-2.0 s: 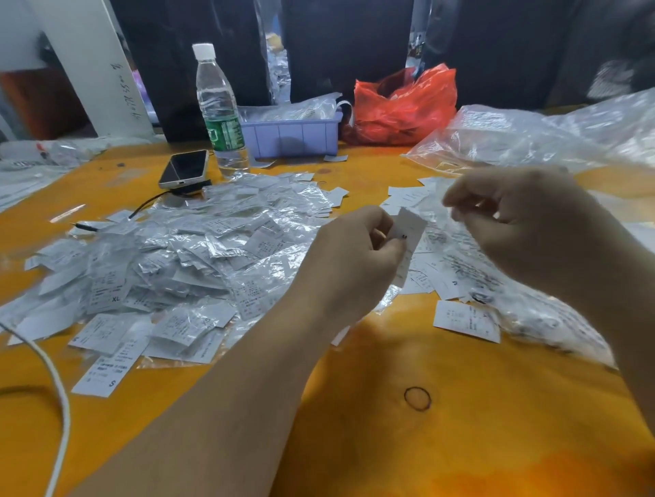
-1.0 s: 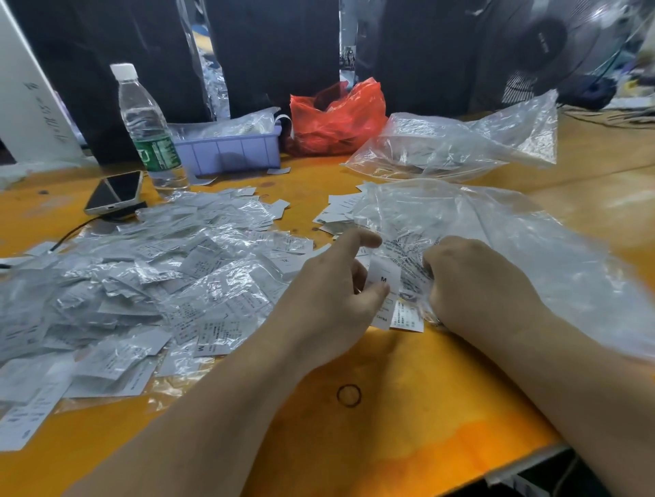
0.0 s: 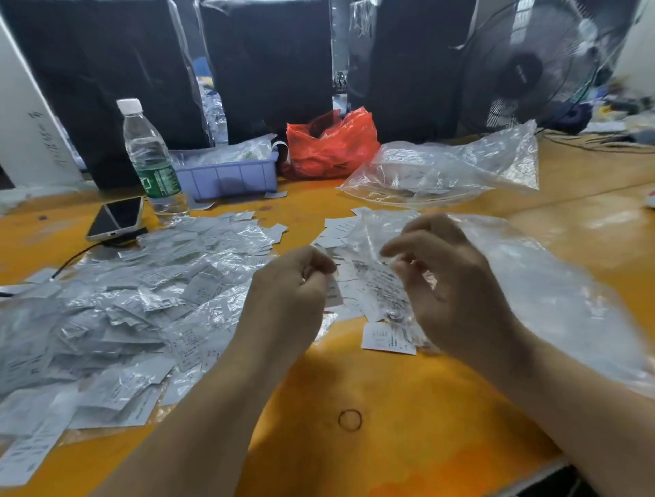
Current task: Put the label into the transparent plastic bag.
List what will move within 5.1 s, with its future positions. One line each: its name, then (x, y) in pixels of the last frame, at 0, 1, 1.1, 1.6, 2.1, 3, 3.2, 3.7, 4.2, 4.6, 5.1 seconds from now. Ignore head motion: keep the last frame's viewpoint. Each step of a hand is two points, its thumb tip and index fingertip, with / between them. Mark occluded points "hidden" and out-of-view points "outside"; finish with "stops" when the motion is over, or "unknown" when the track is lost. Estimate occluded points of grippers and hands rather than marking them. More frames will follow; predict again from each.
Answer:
white paper label marked M: (333, 292) (314, 282) (316, 284) (315, 286) (306, 279) (286, 247) (283, 237) (297, 247) (303, 253) (298, 252) (299, 247)
small transparent plastic bag: (375, 241) (310, 242) (317, 243) (331, 249) (330, 238) (336, 246) (336, 248) (338, 257) (335, 257) (336, 260) (344, 259)
left hand: (317, 270)/(342, 271) (319, 252)/(321, 266) (327, 256)/(326, 270) (322, 267)/(320, 275) (316, 258)/(318, 251) (280, 253)/(305, 245) (274, 249)/(288, 263) (290, 254)/(286, 281) (297, 251)/(279, 281) (288, 243)/(270, 272) (291, 239)/(284, 269)
right hand: (396, 266)/(379, 256) (317, 242)/(305, 251) (313, 250)/(308, 261) (327, 258)/(317, 240) (324, 242)/(338, 248) (329, 248)/(324, 250) (324, 268)/(328, 262) (338, 274)/(345, 283) (330, 268)/(339, 283) (333, 271)/(342, 280) (345, 257)/(367, 267)

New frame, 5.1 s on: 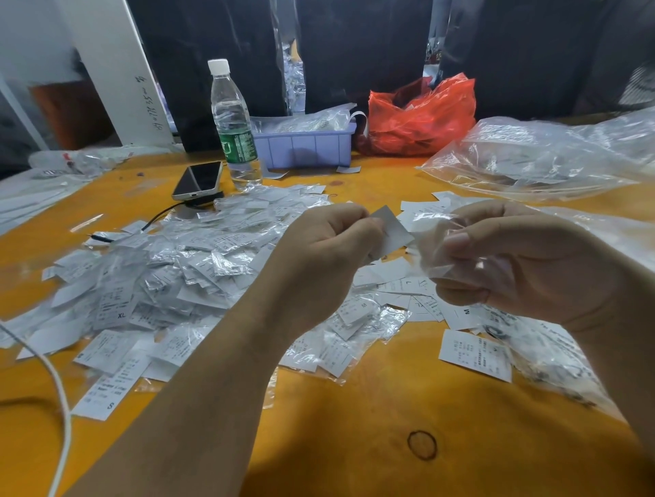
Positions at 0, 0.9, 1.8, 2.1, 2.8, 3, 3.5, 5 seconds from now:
white paper label marked M: (388, 233) (399, 246) (396, 263) (396, 232) (416, 252) (420, 259) (400, 259) hidden
small transparent plastic bag: (450, 256) (441, 261) (425, 261) (424, 233) (416, 252) (420, 259) (400, 259) hidden
left hand: (380, 221)/(367, 255) (396, 229)/(374, 262) (386, 248)/(386, 270) (352, 239)/(362, 245) (379, 235)/(383, 242) (384, 237)/(392, 245) (374, 238)/(377, 252) (380, 256)/(370, 238)
right hand: (457, 255)/(479, 270) (429, 256)/(446, 274) (418, 263)/(433, 278) (427, 238)/(433, 252) (407, 254)/(409, 272) (406, 256)/(401, 272) (403, 244)/(401, 262) (395, 261)/(393, 263)

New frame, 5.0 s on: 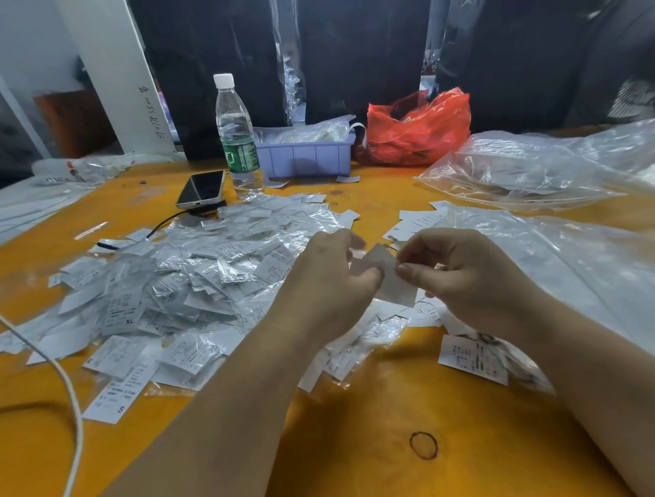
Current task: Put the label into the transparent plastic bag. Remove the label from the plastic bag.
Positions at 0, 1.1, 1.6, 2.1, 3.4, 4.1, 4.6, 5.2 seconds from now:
white paper label marked XL: (387, 276) (462, 313) (462, 323) (471, 328) (370, 245) (349, 225) (355, 214) (344, 212)
left hand: (381, 264)/(372, 246) (453, 313)/(457, 324) (455, 320)/(443, 329) (465, 323)/(440, 335) (363, 247)/(378, 248) (344, 227)/(358, 226) (353, 218)/(368, 214) (350, 216)/(351, 213)
right hand: (395, 268)/(394, 271) (549, 291)/(513, 282) (550, 339)/(550, 345) (529, 331)/(534, 333) (393, 208)/(390, 208) (406, 226)/(393, 208) (404, 246)/(384, 219) (399, 232)/(387, 218)

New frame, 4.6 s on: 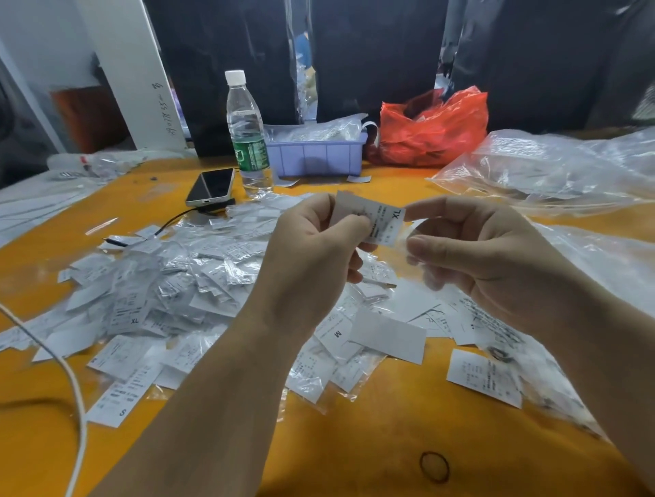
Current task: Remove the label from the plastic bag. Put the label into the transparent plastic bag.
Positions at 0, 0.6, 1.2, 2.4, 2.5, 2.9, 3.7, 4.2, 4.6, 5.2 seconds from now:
white paper label marked XL: (367, 218) (356, 216) (376, 231) (420, 254) (421, 260) (414, 269) hidden hidden hidden hidden
small transparent plastic bag: (418, 251) (412, 249) (423, 245) (420, 254) (421, 260) (414, 269) hidden hidden hidden hidden
white paper label marked L: (388, 334) (388, 334) (388, 334) (388, 334) (388, 334) (388, 334) (384, 313) (388, 270) (409, 290) (446, 320)
left hand: (365, 223)/(380, 219) (362, 220)/(362, 217) (385, 239)/(387, 236) (388, 239)/(392, 251) (391, 235)/(393, 253) (384, 247)/(392, 253) (342, 250)/(347, 239) (390, 259)/(383, 239) (397, 275)/(420, 271) (436, 312)/(488, 306)
right hand: (419, 255)/(397, 224) (413, 239)/(400, 224) (415, 230)/(408, 216) (408, 232)/(409, 221) (404, 235)/(406, 225) (402, 241)/(399, 223) (384, 311)/(390, 308) (402, 259)/(396, 255) (474, 265)/(447, 257) (566, 354)/(551, 349)

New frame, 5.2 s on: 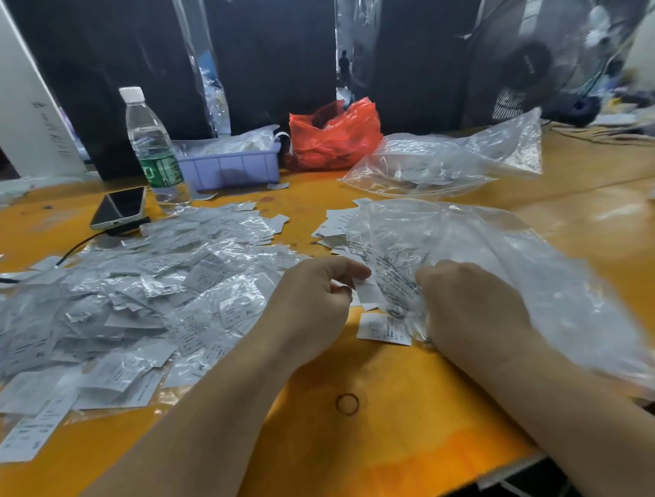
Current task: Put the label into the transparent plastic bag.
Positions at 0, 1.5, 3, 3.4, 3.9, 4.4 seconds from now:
white paper label marked L: (346, 287) (304, 253) (275, 218) (266, 210) (282, 244) (283, 242)
small transparent plastic bag: hidden (321, 231) (321, 229) (319, 230) (341, 251) (339, 258)
left hand: (342, 284)/(378, 271) (306, 235)/(308, 248) (274, 227)/(260, 195) (271, 230)/(278, 213) (263, 239)/(250, 262) (267, 232)/(253, 258)
right hand: (439, 298)/(427, 296) (351, 251)/(347, 238) (320, 232)/(323, 239) (316, 240)/(328, 242) (326, 252)/(342, 256) (325, 268)/(344, 268)

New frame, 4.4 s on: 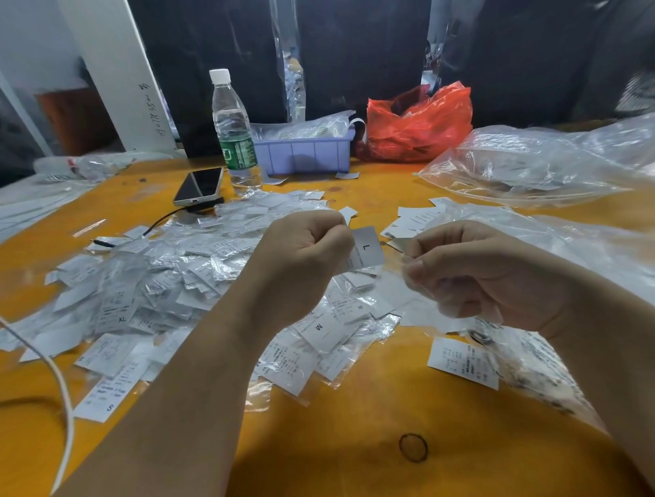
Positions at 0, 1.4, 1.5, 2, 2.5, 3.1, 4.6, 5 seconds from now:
white paper label marked L: (361, 249) (363, 251) (365, 256) (373, 255) (359, 250) hidden (355, 234) (370, 246)
small transparent plastic bag: (425, 275) (441, 272) (439, 274) (437, 277) (438, 279) (432, 279) (415, 241) (409, 249)
left hand: (343, 233)/(323, 259) (349, 241)/(353, 267) (353, 245)/(353, 271) (360, 243)/(368, 260) (355, 239)/(347, 258) (411, 264)/(407, 280) (353, 234)/(369, 236) (365, 239)/(380, 250)
right hand: (406, 283)/(431, 288) (419, 261)/(428, 282) (419, 264)/(430, 285) (414, 258)/(425, 274) (410, 259)/(427, 278) (404, 252)/(420, 275) (404, 247)/(410, 249) (406, 249)/(399, 248)

